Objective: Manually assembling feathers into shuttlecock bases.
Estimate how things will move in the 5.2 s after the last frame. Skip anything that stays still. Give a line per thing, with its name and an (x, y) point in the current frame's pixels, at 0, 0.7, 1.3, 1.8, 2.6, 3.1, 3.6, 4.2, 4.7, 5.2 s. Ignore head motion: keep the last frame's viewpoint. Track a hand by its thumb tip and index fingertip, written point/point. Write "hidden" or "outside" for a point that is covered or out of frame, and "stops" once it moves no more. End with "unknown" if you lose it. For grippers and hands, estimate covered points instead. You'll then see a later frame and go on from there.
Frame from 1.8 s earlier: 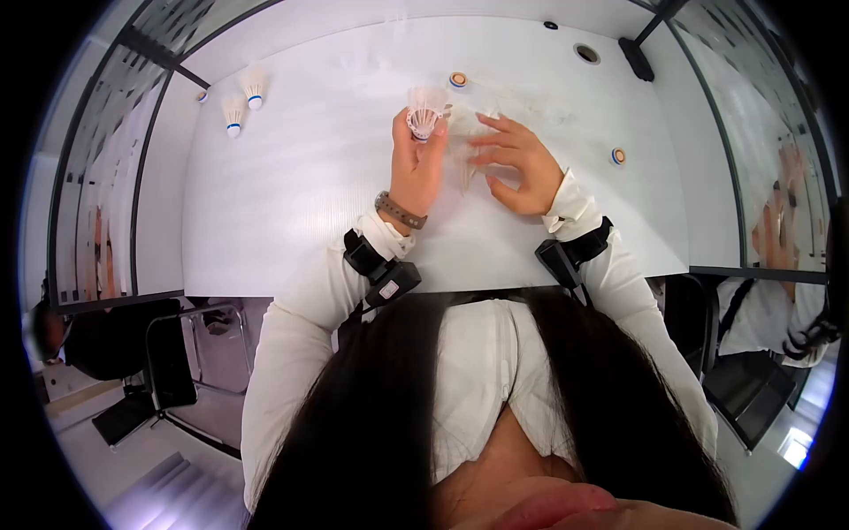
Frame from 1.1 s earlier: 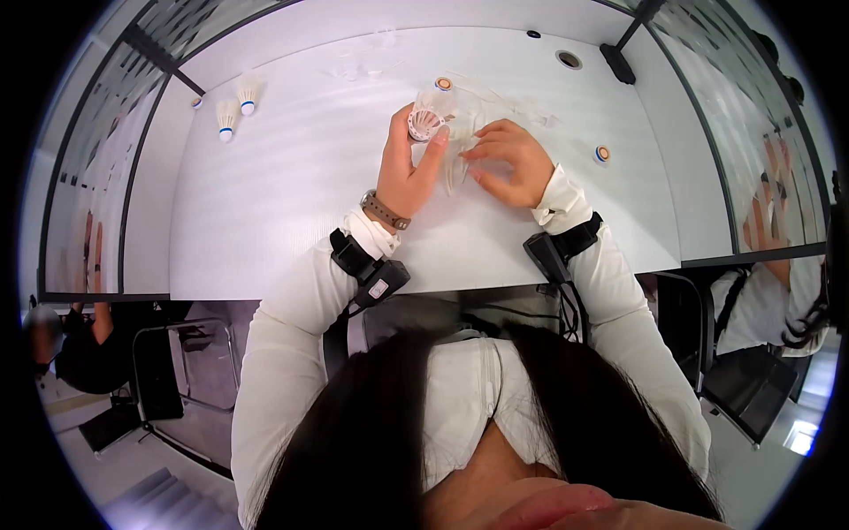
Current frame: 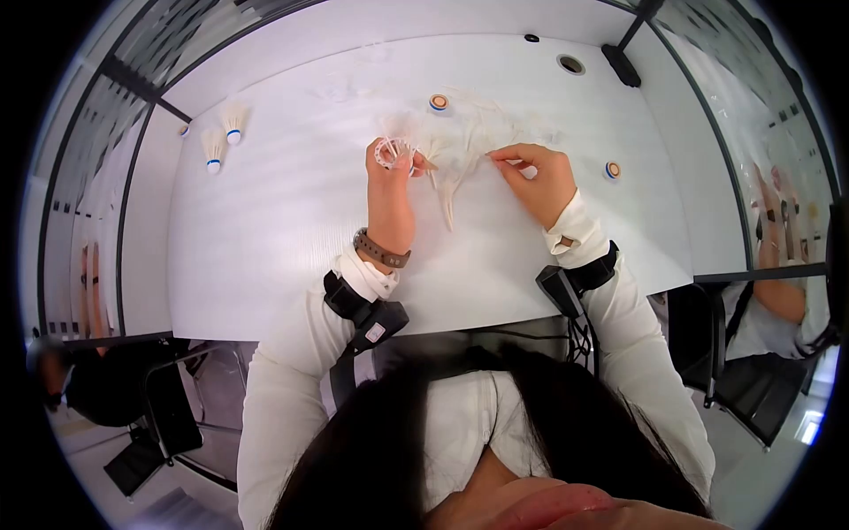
partly feathered shuttlecock with blue band: (395, 151) (424, 162) (441, 165) (441, 167) (438, 173) (438, 177) (438, 177) (439, 178) (439, 177) (444, 173)
white feather: (488, 154) (502, 146) (495, 154) (491, 167) (496, 179) (488, 191) (492, 184) (491, 187) (485, 170) (492, 161)
left hand: (399, 154)/(407, 142) (440, 172)/(429, 148) (460, 183)/(439, 154) (462, 183)/(436, 155) (463, 188)/(433, 164) (464, 192)/(434, 167) (467, 190)/(434, 168) (462, 191)/(437, 167) (467, 193)/(438, 165) (469, 194)/(443, 163)
right hand: (503, 165)/(496, 156) (507, 158)/(503, 151) (491, 163)/(491, 157) (487, 173)/(479, 165) (485, 180)/(473, 168) (481, 190)/(467, 178) (485, 185)/(469, 172) (485, 187)/(468, 173) (482, 178)/(471, 172) (486, 169)/(478, 167)

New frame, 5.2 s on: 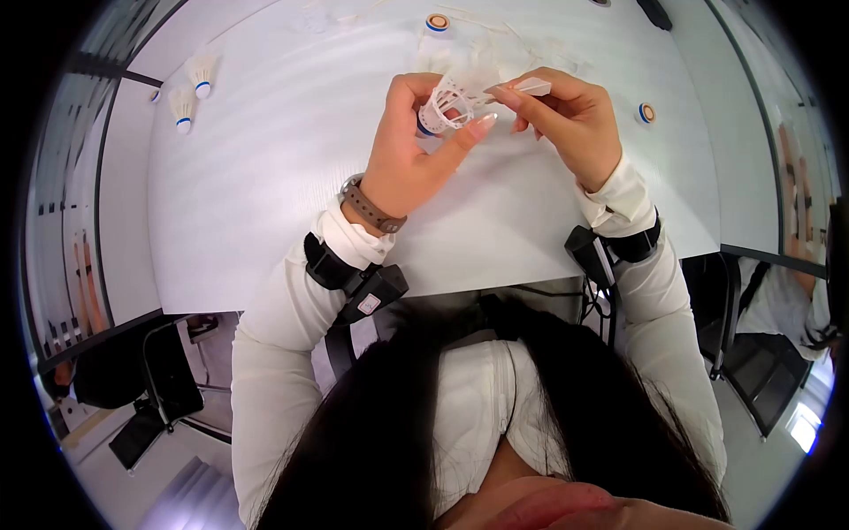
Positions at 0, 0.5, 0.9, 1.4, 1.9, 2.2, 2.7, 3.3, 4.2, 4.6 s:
partly feathered shuttlecock with blue band: (452, 102) (456, 102) (461, 105) (467, 114) (468, 113) (465, 110) (458, 103) (462, 106) (464, 113) (473, 114)
white feather: (516, 89) (520, 98) (516, 104) (512, 111) (506, 105) (504, 103) (502, 102) (502, 105) (509, 99) (518, 107)
left hand: (486, 129)/(450, 90) (448, 97)/(458, 110) (455, 102)/(465, 118) (496, 149)/(466, 94) (496, 147)/(467, 95) (494, 140)/(464, 93) (467, 111)/(471, 99) (489, 134)/(462, 86) (493, 140)/(471, 96) (486, 142)/(489, 87)
right hand: (509, 98)/(497, 95) (504, 112)/(497, 113) (503, 120)/(493, 114) (507, 116)/(504, 110) (522, 99)/(528, 104) (521, 101)/(525, 100) (518, 104)/(515, 102) (522, 102)/(523, 102) (507, 110)/(508, 89) (499, 118)/(494, 111)

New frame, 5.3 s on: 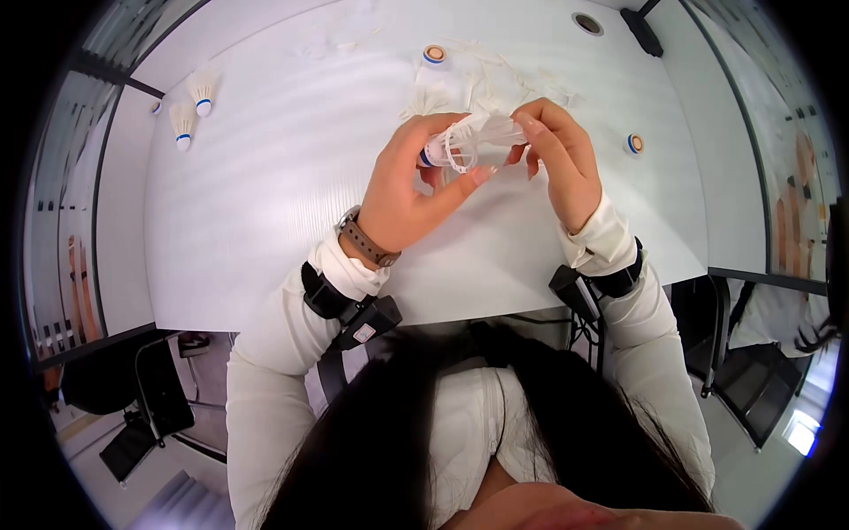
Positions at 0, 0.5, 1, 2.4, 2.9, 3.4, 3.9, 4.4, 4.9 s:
partly feathered shuttlecock with blue band: (458, 146) (449, 139) (452, 143) (461, 162) stops
white feather: (503, 134) (495, 133) (493, 140) (495, 157) stops
left hand: (485, 176)/(465, 123) (479, 163)/(451, 127) (484, 169)/(455, 133) (494, 187)/(477, 159) (495, 191)/(476, 157) (494, 189)/(469, 155) (494, 191)/(481, 154) (491, 182)/(481, 149) (495, 191)/(482, 157)
right hand: (522, 123)/(509, 128) (514, 126)/(510, 133) (507, 134)/(516, 137) (502, 151)/(513, 156) (501, 153)/(513, 161) stops

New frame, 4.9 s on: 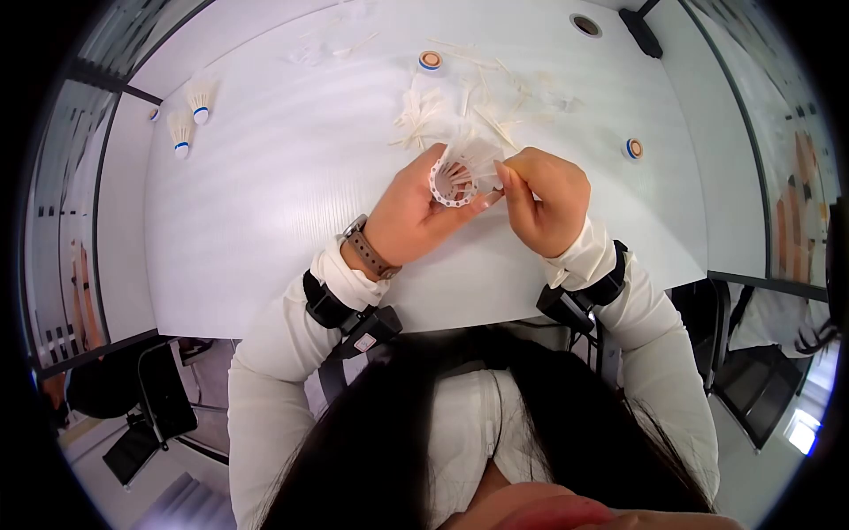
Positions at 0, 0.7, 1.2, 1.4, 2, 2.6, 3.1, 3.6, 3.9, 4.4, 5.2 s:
partly feathered shuttlecock with blue band: (459, 178) (458, 180) (458, 181) (460, 186) (418, 137) (421, 136) (440, 122) (454, 126) (454, 129) (463, 136) (472, 136)
white feather: hidden hidden hidden hidden (497, 119) (498, 130) (493, 129) (491, 156) (505, 155) (518, 136) (533, 135)
left hand: (490, 202)/(477, 168) (487, 208)/(476, 176) (489, 210)/(476, 178) (491, 215)/(479, 173) (450, 152)/(431, 135) (449, 147)/(435, 133) (475, 143)/(450, 117) (488, 148)/(472, 124) (490, 163)/(474, 124) (500, 169)/(473, 121) (490, 164)/(477, 120)
right hand: (490, 168)/(503, 177) (490, 172)/(501, 180) (486, 174)/(497, 182) (492, 175)/(502, 183) (517, 148)/(517, 145) (512, 149)/(509, 141) (513, 136)/(507, 135) (504, 171)/(495, 139) (506, 163)/(498, 152) (535, 155)/(523, 133) (528, 139)/(535, 135)

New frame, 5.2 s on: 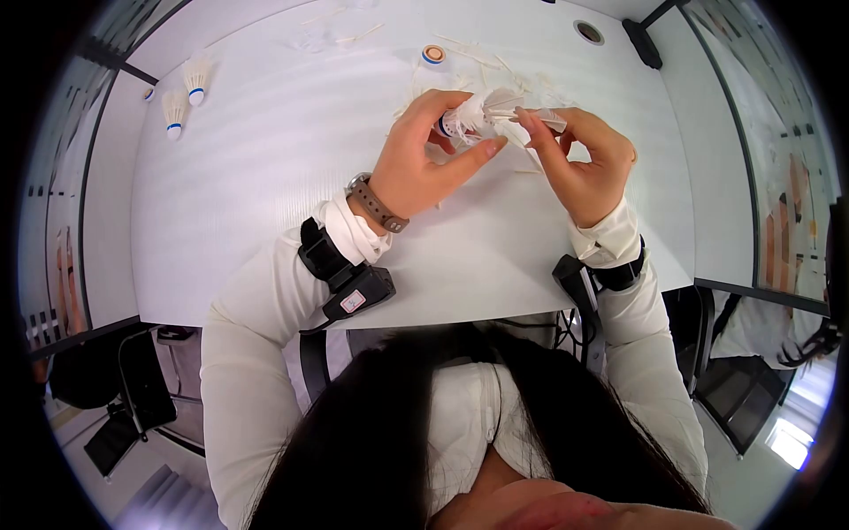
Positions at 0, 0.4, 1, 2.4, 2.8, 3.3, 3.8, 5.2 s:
partly feathered shuttlecock with blue band: (471, 119) (472, 119) (473, 121) (475, 130) (476, 134) (475, 134) (473, 133) (466, 137)
white feather: (531, 118) (529, 116) (520, 122) (523, 134) (522, 131) (523, 132) (514, 133) (496, 135)
left hand: (487, 146)/(476, 104) (485, 145)/(477, 105) (492, 150)/(485, 112) (498, 158)/(487, 144) (498, 168)/(483, 142) (492, 169)/(489, 131) (497, 169)/(484, 135) (495, 163)/(482, 137)
right hand: (526, 122)/(533, 119) (519, 121)/(525, 119) (539, 114)/(540, 128) (539, 124)/(541, 132) (539, 118)/(540, 133) (539, 121)/(539, 134) (532, 124)/(532, 139) (507, 134)/(509, 140)

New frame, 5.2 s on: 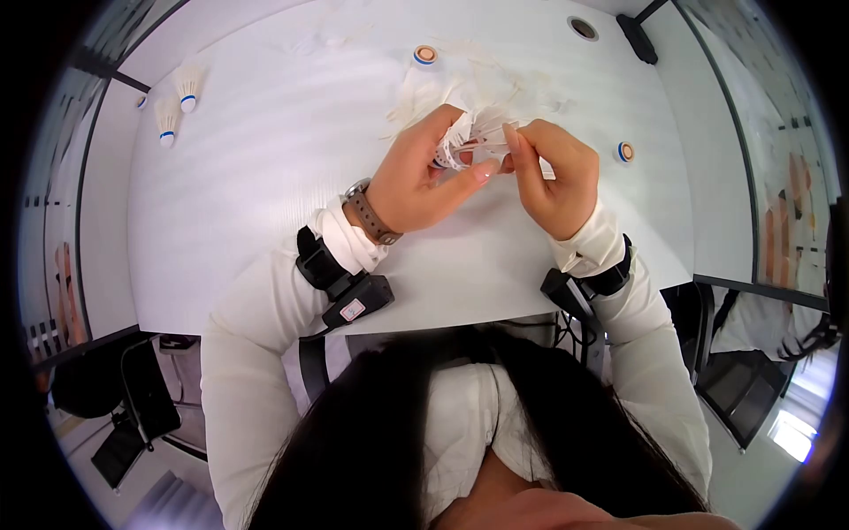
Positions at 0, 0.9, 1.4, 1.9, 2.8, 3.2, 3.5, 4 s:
partly feathered shuttlecock with blue band: (463, 143) (396, 86) (417, 99) (433, 115) (460, 116) (459, 117) (459, 118) (464, 123)
white feather: hidden hidden (499, 117) (498, 118) (518, 117) (519, 117) (516, 125) (514, 122)
left hand: (493, 170)/(479, 143) (425, 93)/(414, 68) (460, 120)/(442, 86) (468, 127)/(456, 94) (485, 144)/(473, 103) (486, 148)/(471, 110) (486, 149)/(469, 110) (491, 157)/(479, 113)
right hand: (505, 139)/(507, 144) (497, 162)/(491, 129) (508, 138)/(502, 116) (508, 138)/(502, 120) (524, 131)/(532, 116) (527, 130)/(534, 115) (526, 138)/(525, 122) (524, 135)/(530, 117)

